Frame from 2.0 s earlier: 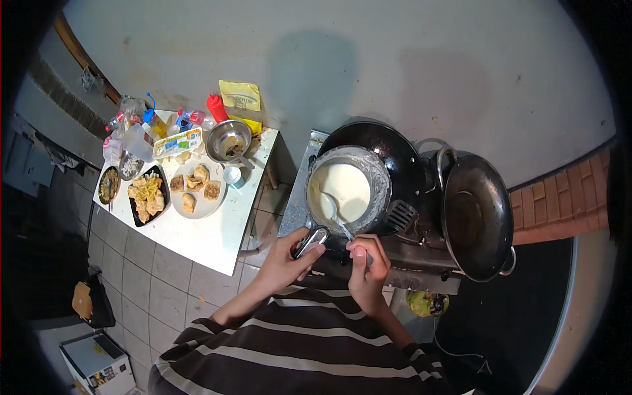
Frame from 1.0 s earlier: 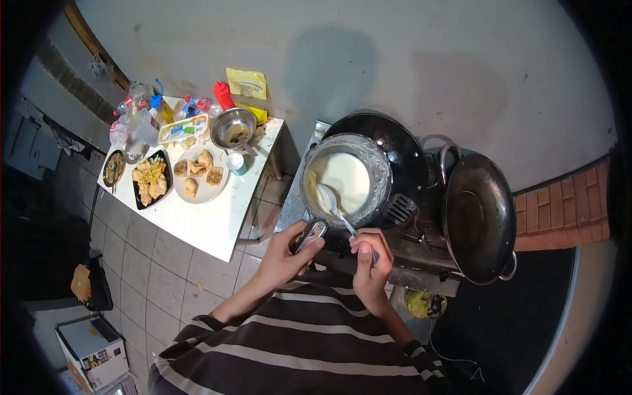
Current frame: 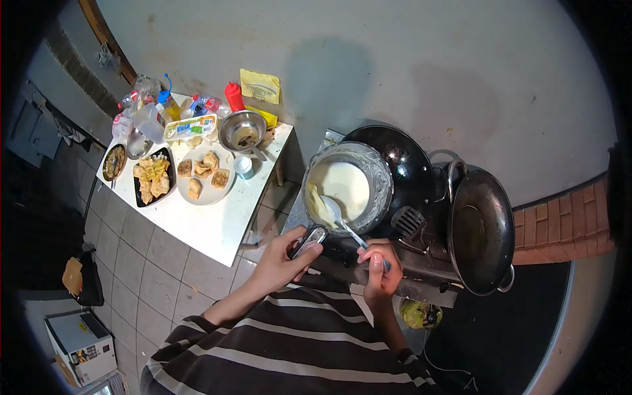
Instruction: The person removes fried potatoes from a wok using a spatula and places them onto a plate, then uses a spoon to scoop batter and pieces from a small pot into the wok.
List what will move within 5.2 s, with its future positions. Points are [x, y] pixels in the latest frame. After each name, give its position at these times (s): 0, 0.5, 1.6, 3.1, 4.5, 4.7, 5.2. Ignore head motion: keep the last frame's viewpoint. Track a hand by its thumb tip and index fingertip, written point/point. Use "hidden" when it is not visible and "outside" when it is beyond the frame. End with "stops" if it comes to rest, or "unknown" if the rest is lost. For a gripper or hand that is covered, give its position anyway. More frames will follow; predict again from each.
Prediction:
small metal batter pot: [348, 189] [356, 192] [352, 174] [314, 158] [328, 173] [335, 177] [341, 183]
metal spoon: [346, 226] [357, 229] [347, 218] [417, 172] [427, 165] [408, 175] [346, 187]
clump of battered strips: [318, 204] [325, 206] [319, 187] [386, 155] [383, 175] hidden hidden
left hand: [321, 246]/[312, 251] [336, 249]/[325, 257] [328, 228]/[319, 236] [291, 203]/[290, 209] [306, 222]/[299, 229] [312, 228]/[305, 234] [315, 237]/[308, 241]
right hand: [375, 251]/[364, 255] [386, 252]/[374, 255] [366, 251]/[362, 250] [459, 176]/[445, 178] [469, 171]/[455, 175] [457, 178]/[442, 184] [367, 184]/[364, 189]

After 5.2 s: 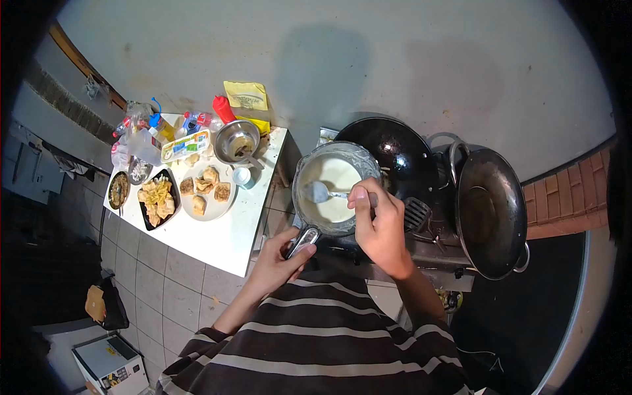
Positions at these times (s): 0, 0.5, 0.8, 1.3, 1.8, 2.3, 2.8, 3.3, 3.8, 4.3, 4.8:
small metal batter pot: [334, 188] [320, 183] [323, 178] [334, 176] [343, 172] [336, 173] [328, 174] [335, 176] [339, 176] [339, 180] [336, 186]
metal spoon: [336, 195] [348, 181] [354, 186] [354, 201] [362, 203] [357, 208] [341, 210] [341, 213] [346, 220] [343, 218] [340, 222]
clump of battered strips: hidden hidden hidden hidden [334, 191] [325, 197] [314, 198] [316, 200] [322, 203] [319, 201] [312, 204]
left hand: [314, 246]/[308, 250] [301, 241]/[296, 244] [305, 234]/[298, 238] [315, 231]/[310, 234] [325, 229]/[317, 235] [315, 227]/[307, 232] [309, 229]/[303, 233] [317, 233]/[309, 237] [320, 235]/[311, 238] [316, 236]/[305, 240] [314, 241]/[309, 244]
right hand: [357, 190]/[355, 194] [369, 188]/[364, 184] [376, 183]/[371, 189] [384, 197]/[369, 205] [395, 205]/[379, 212] [392, 214]/[376, 221] [372, 220]/[361, 224] [370, 229]/[362, 233] [370, 245]/[364, 243] [374, 231]/[361, 239] [377, 236]/[362, 244]

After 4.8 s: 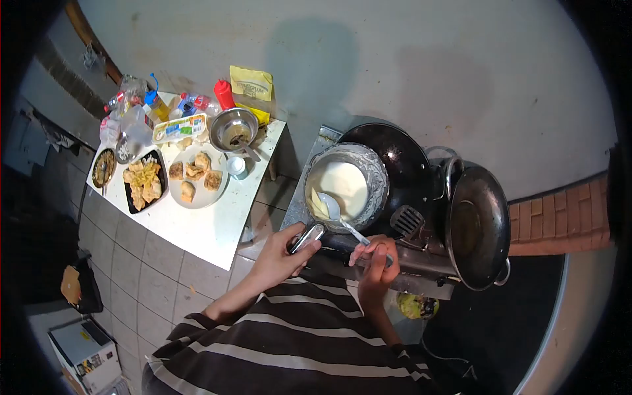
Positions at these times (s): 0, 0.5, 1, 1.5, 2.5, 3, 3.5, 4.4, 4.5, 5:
small metal batter pot: [345, 189] [355, 187] [382, 208] [383, 225] [364, 209] [322, 188] [322, 190] [381, 192] [385, 193] [387, 192]
metal spoon: [347, 225] [353, 232] [391, 252] [402, 266] [450, 191] [394, 161] [399, 156] [429, 187] [427, 187] [406, 213]
clump of battered strips: [319, 204] [329, 210] [363, 234] [372, 252] [431, 182] [376, 165] [376, 171] hidden hidden hidden
left hand: [318, 242]/[311, 244] [333, 244]/[324, 249] [366, 263]/[356, 269] [373, 279]/[365, 285] [356, 263]/[349, 268] [314, 241]/[309, 249] [319, 245]/[313, 251] [366, 242]/[357, 249] [369, 243]/[360, 251] [367, 242]/[355, 248]
right hand: [382, 242]/[367, 249] [375, 263]/[368, 261] [410, 272]/[405, 273] [423, 275]/[414, 280] [482, 194]/[470, 197] [413, 150]/[404, 155] [413, 150]/[406, 154] [437, 205]/[438, 196] [433, 205]/[434, 198] [429, 220]/[418, 222]

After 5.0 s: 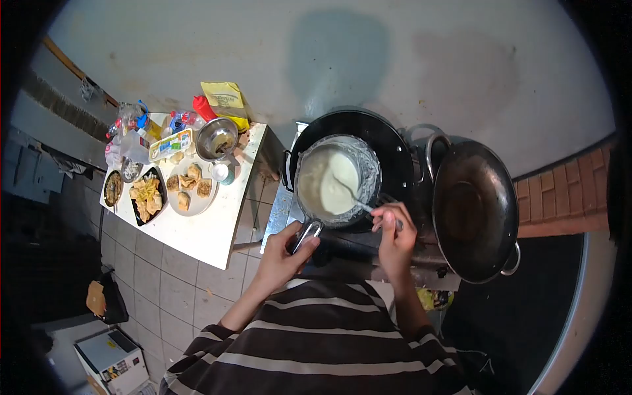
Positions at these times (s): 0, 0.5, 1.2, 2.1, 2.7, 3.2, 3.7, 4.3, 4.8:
small metal batter pot: [337, 182] [329, 181] [349, 194] [364, 182] [343, 180] [340, 178] [345, 179] [355, 179] [346, 175]
metal spoon: [358, 202] [339, 212] [364, 221] [375, 215] [346, 210] [339, 208] [350, 210] [365, 211] [347, 214]
small battered strip: hidden hidden hidden hidden hidden hidden [319, 194] [340, 193] [323, 194]
left hand: [317, 236]/[306, 243] [311, 239]/[298, 246] [330, 251]/[318, 257] [343, 243]/[332, 247] [326, 241]/[315, 246] [323, 241]/[311, 246] [333, 241]/[320, 248] [343, 239]/[335, 244] [335, 235]/[326, 242]
right hand: [387, 208]/[376, 212] [367, 216]/[353, 222] [388, 235]/[385, 231] [400, 225]/[389, 231] [369, 220]/[360, 223] [365, 224]/[356, 227] [380, 218]/[369, 225] [388, 224]/[380, 227] [365, 237]/[361, 237]

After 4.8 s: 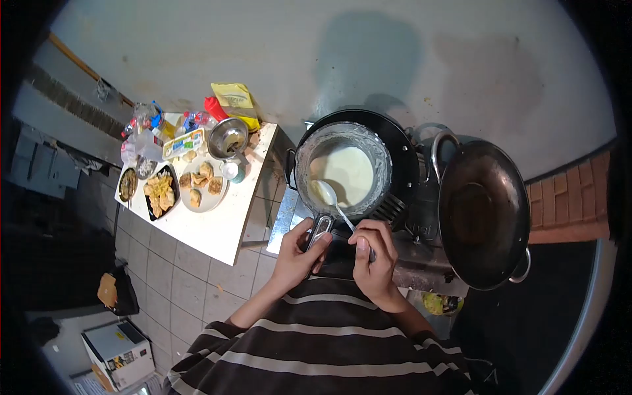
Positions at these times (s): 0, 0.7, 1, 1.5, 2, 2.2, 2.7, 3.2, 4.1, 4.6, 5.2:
small metal batter pot: [343, 173] [343, 172] [345, 177] [360, 186] [359, 202] [356, 207] [327, 190] [286, 166] [310, 188] [295, 187] [291, 173]
metal spoon: [341, 211] [337, 210] [336, 220] [360, 228] [373, 238] [370, 234] [340, 217] [284, 208] [361, 199] [400, 181] [402, 170]
small battered strip: [317, 191] [313, 192] [316, 201] [337, 212] [342, 231] [337, 233] [302, 216] [258, 194] [322, 197] [383, 178] [364, 172]
left hand: [330, 233]/[321, 239] [332, 235]/[325, 241] [335, 238]/[327, 243] [351, 248]/[343, 254] [352, 264]/[346, 266] [350, 267]/[343, 270] [316, 249]/[309, 254] [274, 225]/[270, 230] [303, 242]/[298, 251] [290, 241]/[286, 248] [281, 225]/[277, 232]
right hand: [358, 235]/[354, 235] [357, 233]/[353, 233] [346, 247]/[349, 243] [382, 243]/[379, 246] [405, 236]/[393, 246] [411, 220]/[395, 235] [388, 208]/[374, 223] [307, 233]/[312, 233] [412, 188]/[399, 203] [416, 177]/[409, 181] [422, 172]/[417, 173]

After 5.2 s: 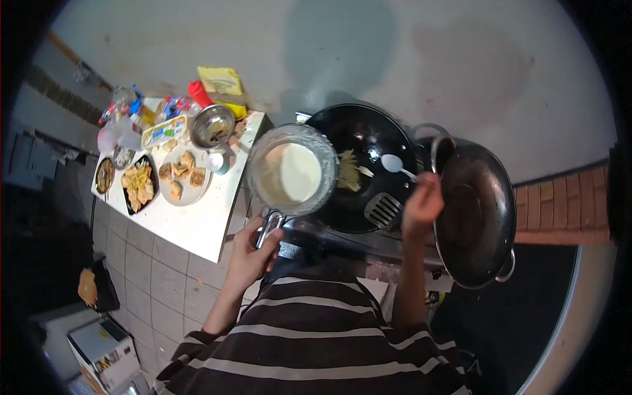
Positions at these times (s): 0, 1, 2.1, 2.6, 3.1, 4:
small metal batter pot: [292, 172] [326, 190] [313, 181] [321, 181] [341, 195] [357, 219]
metal spoon: [405, 172] [358, 205] [322, 210] [331, 210] [355, 223] [376, 247]
left hand: [281, 229]/[276, 236] [310, 256]/[301, 262] [298, 247]/[287, 256] [304, 247]/[292, 253] [328, 261]/[318, 268] [346, 281]/[340, 284]
right hand: [426, 176]/[419, 176] [393, 198]/[383, 211] [353, 217]/[344, 226] [372, 208]/[355, 222] [396, 224]/[379, 233] [411, 242]/[398, 252]

